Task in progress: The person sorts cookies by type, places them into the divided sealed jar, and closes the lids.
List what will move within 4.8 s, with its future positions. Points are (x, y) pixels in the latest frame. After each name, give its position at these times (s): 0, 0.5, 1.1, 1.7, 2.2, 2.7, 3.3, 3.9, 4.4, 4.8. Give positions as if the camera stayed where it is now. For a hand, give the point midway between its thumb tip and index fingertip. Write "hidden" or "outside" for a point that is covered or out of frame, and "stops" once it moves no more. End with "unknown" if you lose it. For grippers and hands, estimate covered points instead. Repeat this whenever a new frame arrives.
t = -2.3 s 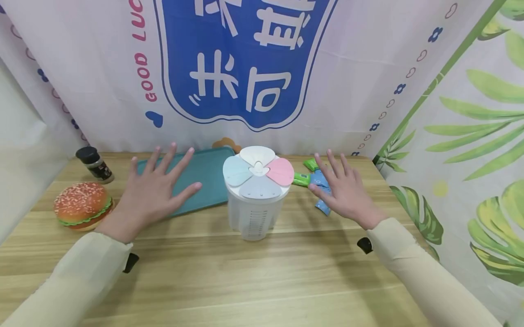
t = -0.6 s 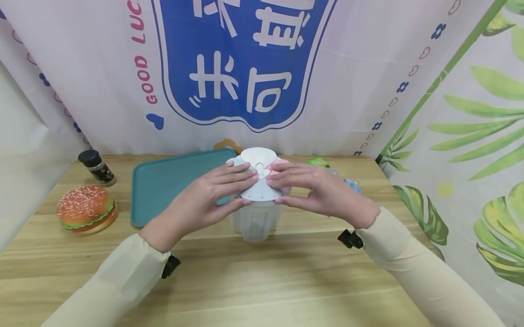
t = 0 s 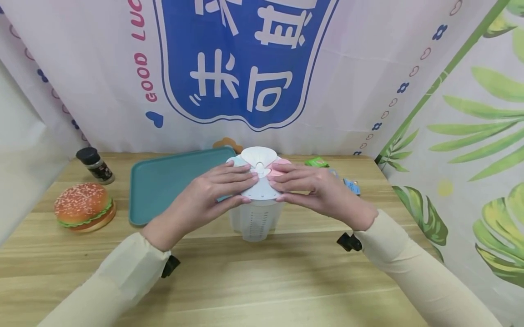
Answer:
pale gray-blue flip lid of the divided jar: (260, 190) (261, 188) (262, 187) (261, 177) (261, 170) stops
left hand: (246, 192) (246, 191) (247, 189) (246, 183) stops
right hand: (268, 193) (269, 193) (268, 190) (270, 176) (270, 166) (270, 165) (301, 163) (322, 196) stops

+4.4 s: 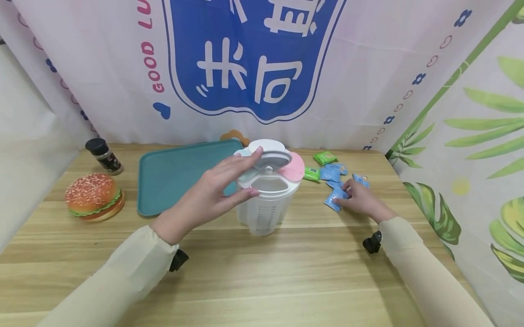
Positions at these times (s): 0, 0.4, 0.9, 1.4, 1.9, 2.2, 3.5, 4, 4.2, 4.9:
blue cookie packet: (335, 200) (334, 197) (329, 197) (326, 175) (312, 162) (290, 167) (267, 198) (260, 220) stops
right hand: (329, 195) (327, 193) (323, 190) (323, 169) (316, 156) (293, 160) (271, 193) (270, 195) (269, 193) (337, 154)

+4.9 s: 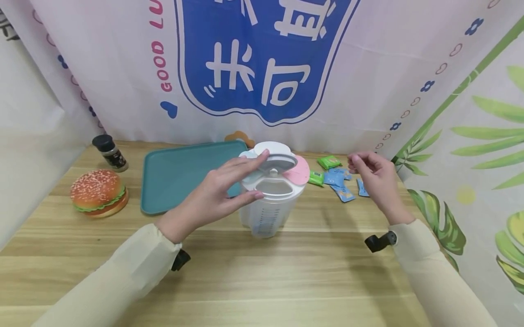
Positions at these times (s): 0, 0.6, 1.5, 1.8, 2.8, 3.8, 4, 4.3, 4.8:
blue cookie packet: (363, 188) (362, 187) (365, 189) (367, 190) (344, 151) (274, 183) (273, 187) (272, 190) (270, 192)
right hand: (344, 158) (359, 180) (361, 185) (362, 186) (343, 146) (275, 184) (274, 190) (275, 195) (272, 195)

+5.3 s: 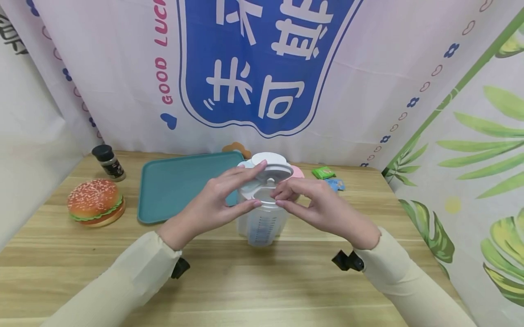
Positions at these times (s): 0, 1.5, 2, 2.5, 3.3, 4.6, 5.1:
blue cookie packet: (338, 202) (338, 202) (337, 203) (341, 206) (355, 199) (326, 156) (291, 174)
right hand: (269, 203) (332, 186) (329, 196) (333, 200) (349, 192) (327, 150) (291, 170)

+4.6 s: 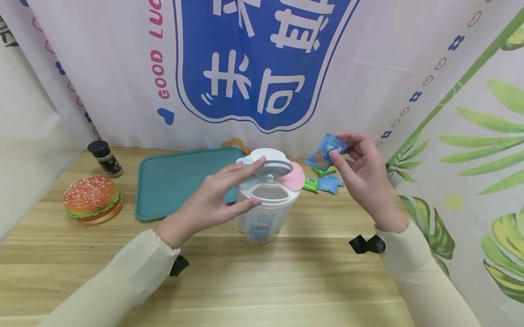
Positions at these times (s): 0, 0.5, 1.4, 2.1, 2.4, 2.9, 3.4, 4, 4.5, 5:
blue cookie packet: (327, 153) (290, 171) (269, 191) (268, 198) (263, 222) stops
right hand: (328, 147) (291, 167) (267, 190) (267, 199) (268, 200) (282, 184) (315, 162) (318, 181) (315, 185) (319, 188)

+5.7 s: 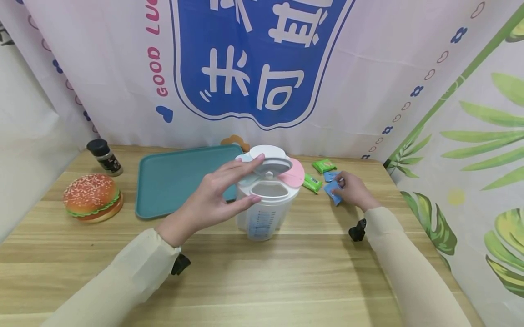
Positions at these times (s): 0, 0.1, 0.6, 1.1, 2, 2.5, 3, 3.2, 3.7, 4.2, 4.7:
blue cookie packet: (333, 193) (334, 191) (335, 175) (327, 152) (277, 177) (269, 187) (266, 189) (265, 191) (264, 199) (262, 216) (262, 216)
right hand: (326, 185) (327, 184) (329, 167) (324, 146) (282, 175) (268, 186) (266, 189) (263, 190) (262, 196) (261, 198) (307, 156)

